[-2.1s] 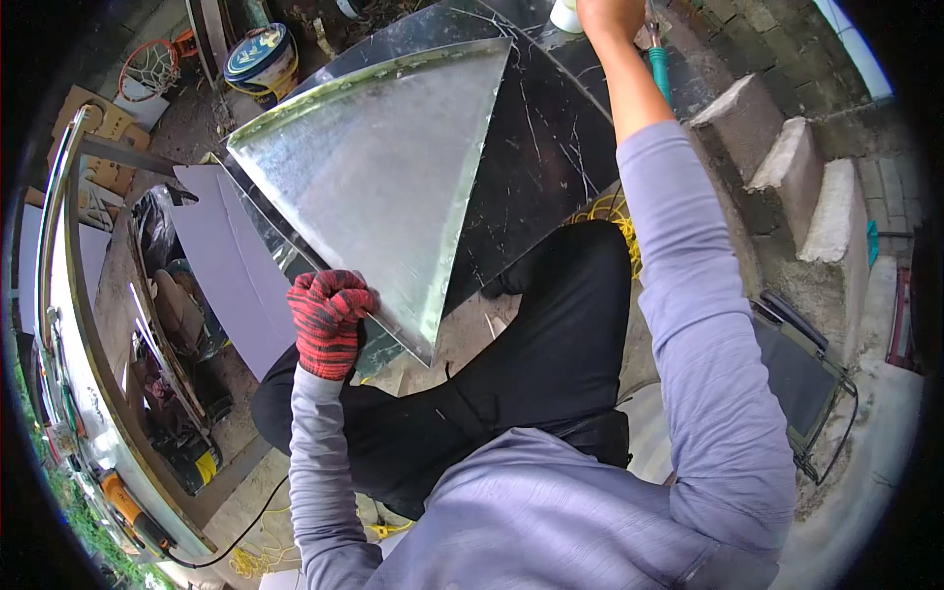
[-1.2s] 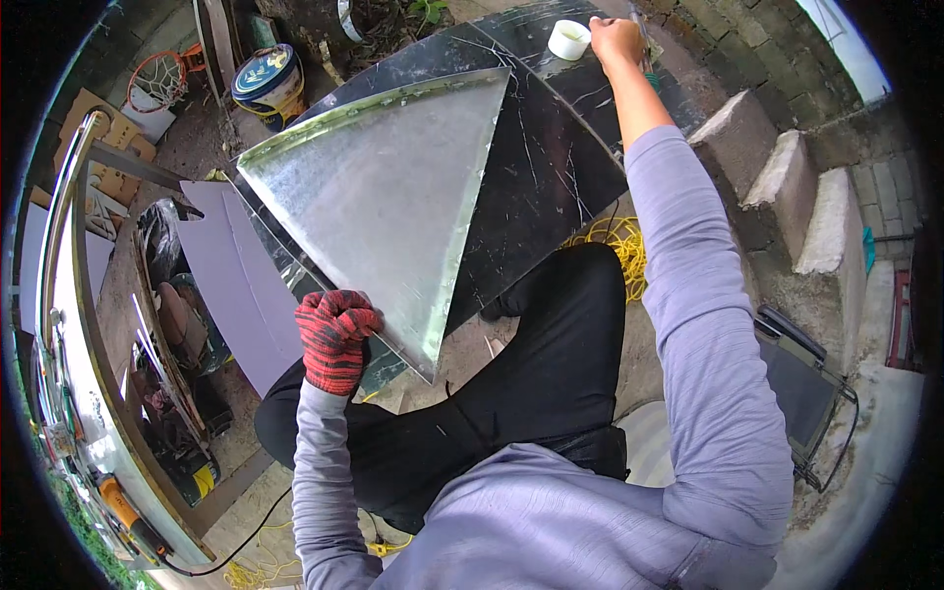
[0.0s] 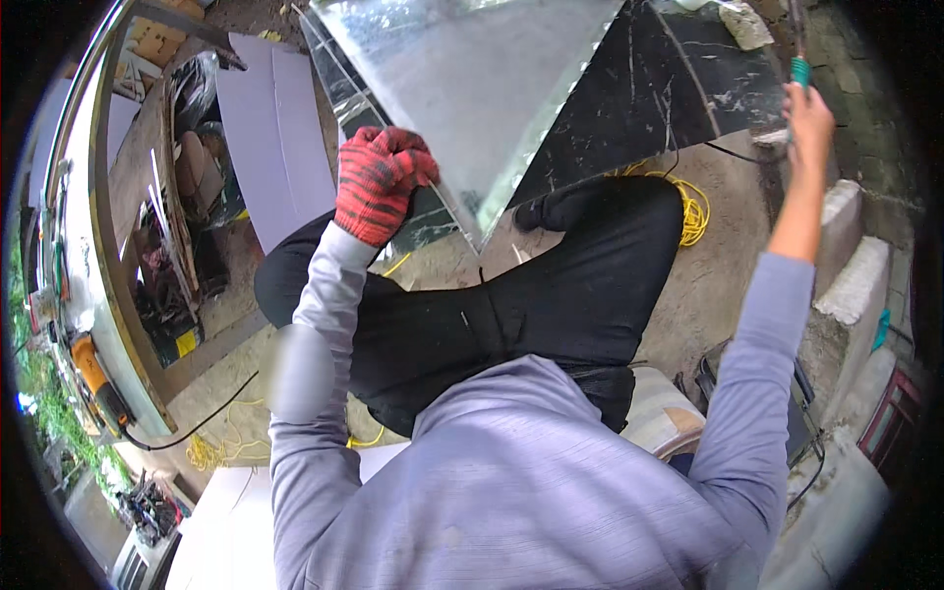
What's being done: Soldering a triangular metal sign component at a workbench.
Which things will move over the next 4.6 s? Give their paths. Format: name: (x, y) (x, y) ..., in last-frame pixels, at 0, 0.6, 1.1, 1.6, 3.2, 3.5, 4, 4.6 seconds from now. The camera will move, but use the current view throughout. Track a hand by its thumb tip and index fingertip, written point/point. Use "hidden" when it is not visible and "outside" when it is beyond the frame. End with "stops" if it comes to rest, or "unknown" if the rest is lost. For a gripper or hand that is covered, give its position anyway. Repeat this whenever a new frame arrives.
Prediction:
soldering iron with teal handle: (799, 62) (639, 244) (609, 258) (600, 269) (584, 278) (591, 264) (577, 265) (583, 271)
left hand: (421, 174)/(424, 166) (427, 176)/(428, 164) (424, 160)/(426, 161) (422, 163)/(423, 158) (412, 157)/(412, 149) (417, 172)/(421, 161) (408, 158)/(415, 158) (412, 174)/(425, 168)
right hand: (788, 82)/(784, 85) (699, 296)/(686, 244) (678, 305)/(663, 250) (669, 328)/(651, 269) (662, 344)/(646, 281) (664, 335)/(648, 268) (658, 334)/(642, 273) (670, 334)/(654, 276)

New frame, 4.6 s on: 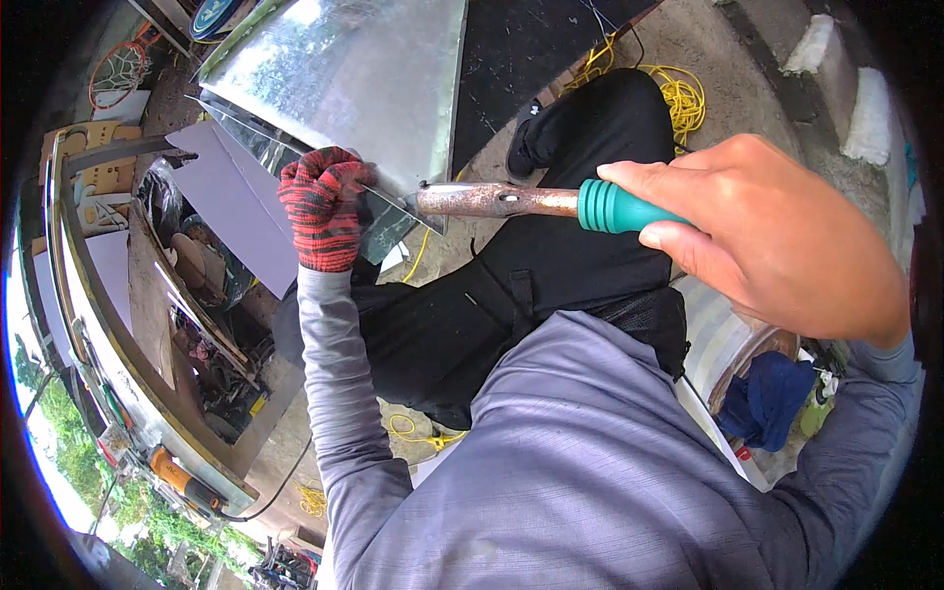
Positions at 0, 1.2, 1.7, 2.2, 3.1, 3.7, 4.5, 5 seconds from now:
soldering iron with teal handle: (561, 202) hidden hidden hidden hidden outside outside outside
triangular metal sign piece: (358, 77) (362, 30) (364, 28) (362, 32) (363, 28) (360, 29) (362, 26) (363, 43)

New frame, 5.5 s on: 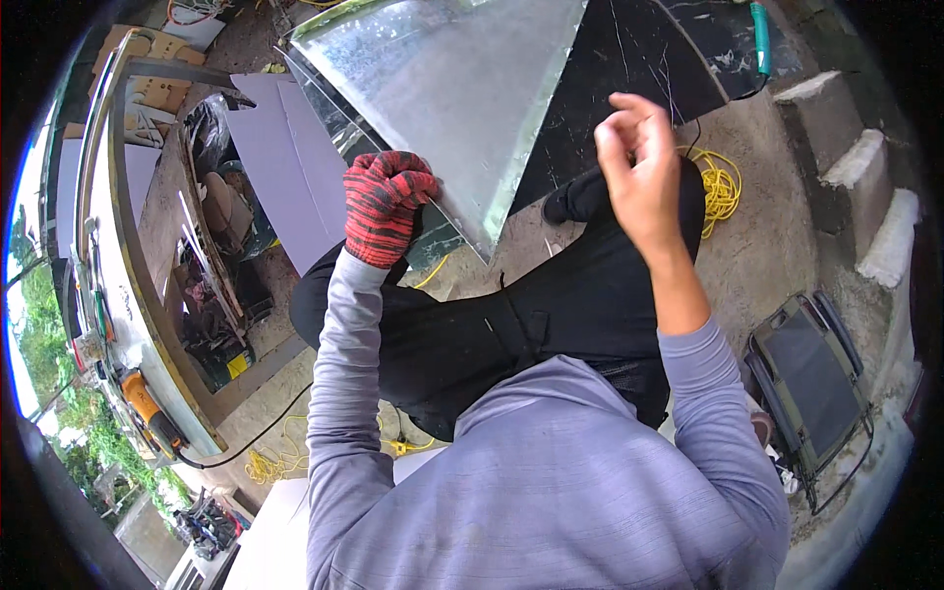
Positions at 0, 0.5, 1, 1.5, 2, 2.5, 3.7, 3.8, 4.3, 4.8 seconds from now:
triangular metal sign piece: (454, 81) (454, 93) (464, 92) (488, 110) (499, 114) (490, 121) (480, 110) (480, 110) (486, 107) (489, 114)
left hand: (429, 193)/(432, 187) (408, 171)/(406, 155) (395, 140)/(397, 122) (437, 165)/(439, 147) (453, 190)/(455, 183) (435, 184)/(436, 164) (450, 195)/(455, 187) stops
right hand: (602, 127)/(615, 101) (529, 219)/(544, 211) (502, 200)/(534, 209) (558, 215)/(583, 226) (563, 223)/(578, 232) (536, 232)/(561, 229) (495, 247)/(482, 228) (494, 248)/(482, 229) (551, 210)/(556, 181) (562, 214)/(571, 201)

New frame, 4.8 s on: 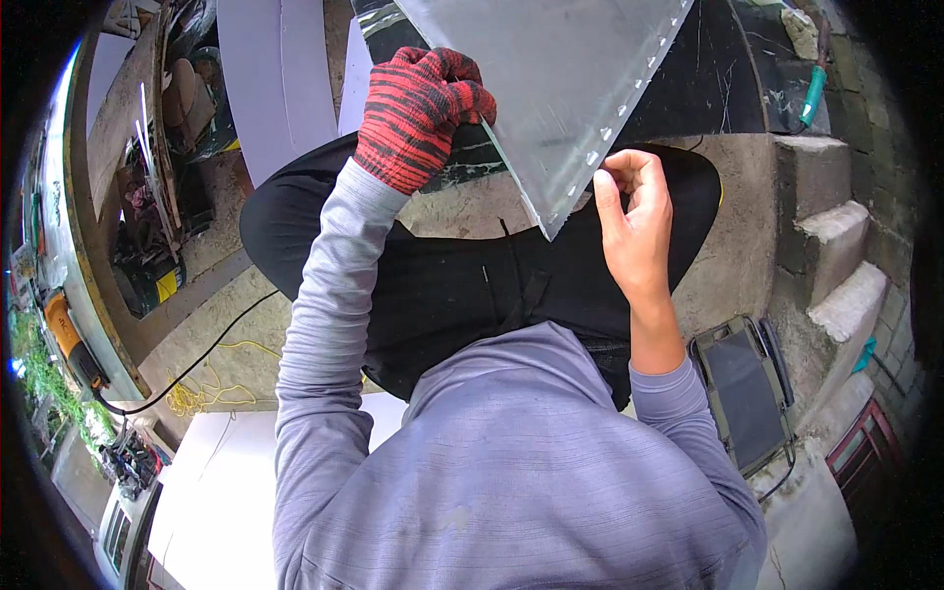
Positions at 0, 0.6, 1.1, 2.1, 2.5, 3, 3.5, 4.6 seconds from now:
left hand: (471, 116)/(486, 112) (471, 114)/(483, 107) (470, 117)/(484, 108) (465, 122)/(479, 111) (460, 120)/(478, 109) (475, 106)/(473, 95) stops
right hand: (599, 174)/(610, 164) (597, 171)/(606, 159) (598, 170)/(605, 159) (619, 172)/(627, 164) (631, 175)/(638, 165) (628, 186)/(635, 175) (622, 185)/(629, 173) (621, 177)/(626, 165)

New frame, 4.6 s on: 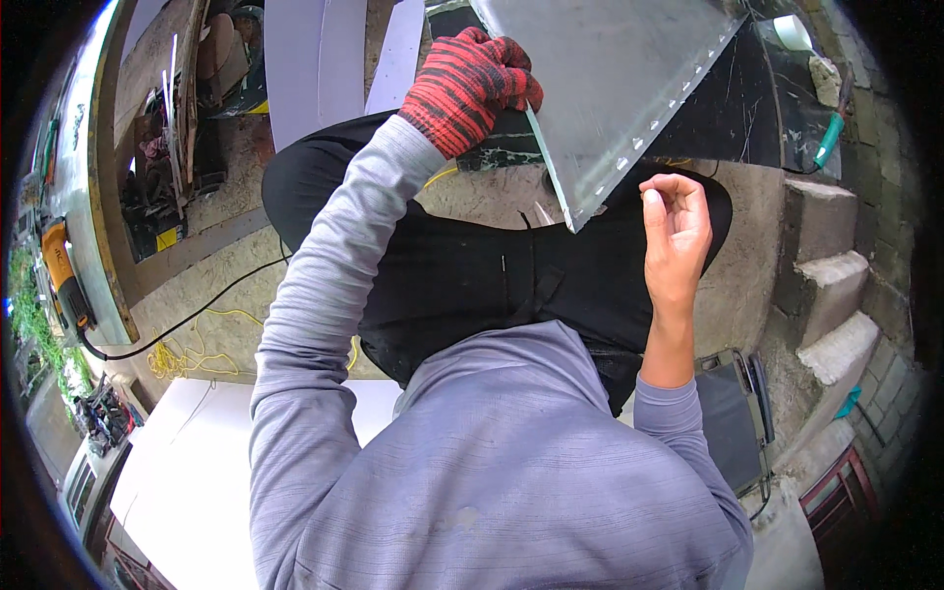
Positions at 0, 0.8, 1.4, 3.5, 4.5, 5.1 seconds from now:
triangular metal sign piece: (608, 66) (607, 43) stops
bunch of small solder bits: hidden (78, 125) (78, 125) hidden (624, 43) (624, 44)
left hand: (516, 110)/(527, 93) (455, 83)/(450, 40) (299, 127)/(313, 102) (252, 165)/(272, 127) (233, 148)/(267, 110) (263, 128)/(287, 107)
right hand: (648, 192)/(654, 182) (661, 182)/(664, 172) (101, 115)/(107, 89) (96, 59)/(103, 53) (635, 34)/(625, 24) (655, 63)/(651, 54)

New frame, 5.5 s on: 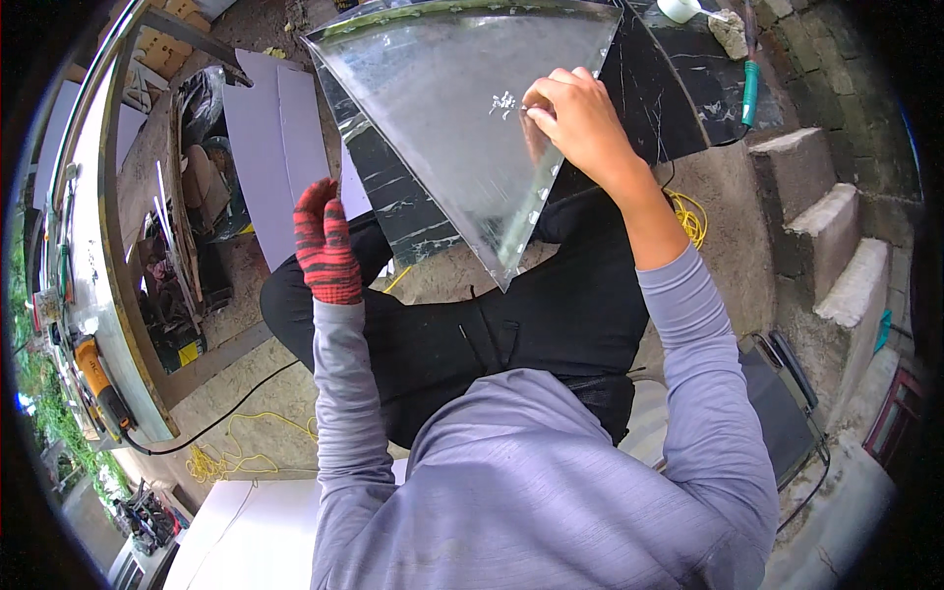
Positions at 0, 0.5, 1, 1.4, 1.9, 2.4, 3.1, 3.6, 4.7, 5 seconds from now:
triangular metal sign piece: (472, 115) (472, 115) (472, 115) (472, 115) (472, 115) (472, 115) (472, 115) (480, 140) stops
left hand: (330, 203)/(321, 184) (369, 173)/(357, 153) (375, 172)/(364, 154) (381, 177)/(378, 156) (383, 176)/(380, 158) (422, 175)/(401, 135) (418, 178)/(409, 142) (426, 180)/(419, 145) (440, 188)/(439, 169) (438, 183)/(439, 175)
right hand: (536, 109)/(536, 104) (531, 103)/(535, 98) (531, 105)/(533, 99) (529, 94)/(529, 91) (526, 100)/(523, 95) (459, 181)/(465, 175) (465, 238)/(462, 214) (473, 229)/(464, 213) (480, 221)/(471, 205) (495, 199)/(484, 190)

